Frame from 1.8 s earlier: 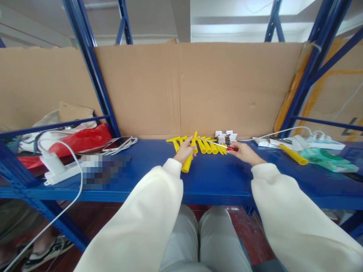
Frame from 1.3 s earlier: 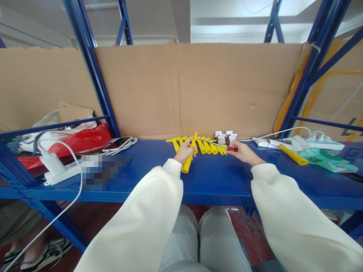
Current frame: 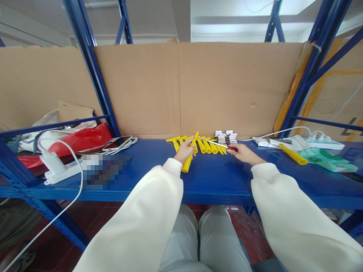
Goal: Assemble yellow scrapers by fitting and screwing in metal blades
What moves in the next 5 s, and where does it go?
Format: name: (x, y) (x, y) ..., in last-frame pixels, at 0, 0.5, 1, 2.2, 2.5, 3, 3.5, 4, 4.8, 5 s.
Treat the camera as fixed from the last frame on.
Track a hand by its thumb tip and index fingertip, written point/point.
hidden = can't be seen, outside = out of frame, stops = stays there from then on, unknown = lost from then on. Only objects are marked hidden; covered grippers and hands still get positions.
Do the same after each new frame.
yellow scraper with blade: (190, 154) (190, 154) (190, 154) (188, 156) (188, 157) (187, 159) (187, 161) (189, 164) stops
red-handled screwdriver: (229, 147) (229, 147) (229, 147) (230, 155) (230, 155) (230, 153) (226, 155) stops
left hand: (195, 147)/(193, 135) (196, 148)/(195, 136) (196, 147)/(195, 136) (194, 152)/(191, 143) (195, 152)/(193, 144) (189, 147)/(190, 141) (190, 145)/(195, 143) (191, 147)/(197, 144) stops
right hand: (227, 150)/(228, 151) (227, 150)/(229, 148) (226, 150)/(227, 150) (230, 156)/(229, 156) (230, 157)/(229, 157) (229, 154)/(227, 155) (231, 145)/(229, 145) (229, 133)/(232, 130) (224, 132)/(229, 132) (226, 134)/(230, 133)

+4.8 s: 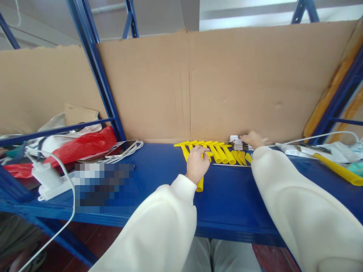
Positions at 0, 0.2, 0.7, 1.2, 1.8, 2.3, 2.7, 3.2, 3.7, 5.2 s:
yellow scraper with blade: (200, 178) (200, 178) (200, 175) (199, 170) (198, 168) (200, 169) (195, 152) (179, 148) (180, 147) (227, 156)
black and white cardboard sleeve: (244, 138) (244, 138) (248, 138) (246, 134) (232, 135) (227, 139) (224, 142) (222, 139) (221, 144) (220, 142)
left hand: (203, 154)/(211, 151) (202, 154)/(211, 151) (199, 153)/(208, 150) (195, 152)/(202, 149) (193, 154)/(196, 151) (206, 158)/(203, 157) (192, 144)/(193, 145) (181, 143)/(183, 143) (179, 142)/(181, 142) (213, 145)/(212, 144)
right hand: (239, 136)/(245, 135) (241, 138)/(246, 137) (248, 138)/(252, 137) (254, 135)/(257, 133) (240, 138)/(250, 139) (237, 141)/(244, 138) (233, 142)/(238, 140) (230, 144)/(235, 142) (229, 145)/(234, 145) (229, 142)/(232, 145)

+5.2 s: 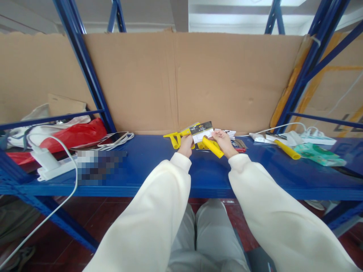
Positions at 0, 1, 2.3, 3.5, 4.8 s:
yellow scraper with blade: (208, 143) (212, 147) (211, 149) (220, 148) hidden
black and white cardboard sleeve: (201, 131) (201, 132) (194, 136) (205, 132) (272, 136)
left hand: (196, 134)/(195, 133) (195, 129)/(196, 134) (190, 135)/(190, 134) (186, 134)/(184, 131) (204, 145)/(206, 140)
right hand: (208, 131)/(212, 134) (209, 133)/(213, 135) (201, 147)/(201, 140) (211, 142)/(204, 138) (273, 141)/(268, 141)

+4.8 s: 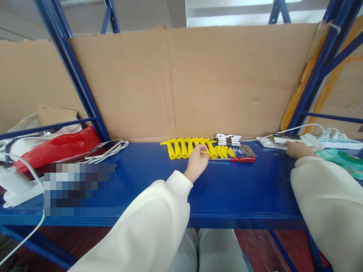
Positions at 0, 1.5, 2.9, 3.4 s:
yellow scraper handle: (170, 149) (169, 147) (177, 132) (182, 130)
left hand: (206, 154)/(208, 149) (177, 153)/(172, 147) (182, 140)/(178, 133) (189, 142)/(185, 135)
right hand: (286, 145)/(280, 146) (236, 145)/(232, 140) (235, 147)/(230, 142) (234, 147)/(229, 143)

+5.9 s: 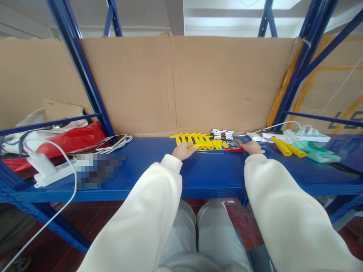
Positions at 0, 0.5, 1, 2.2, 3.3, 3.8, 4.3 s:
metal blade: (239, 143) (239, 143) (239, 143) (239, 141) (209, 143) (204, 143) (206, 142)

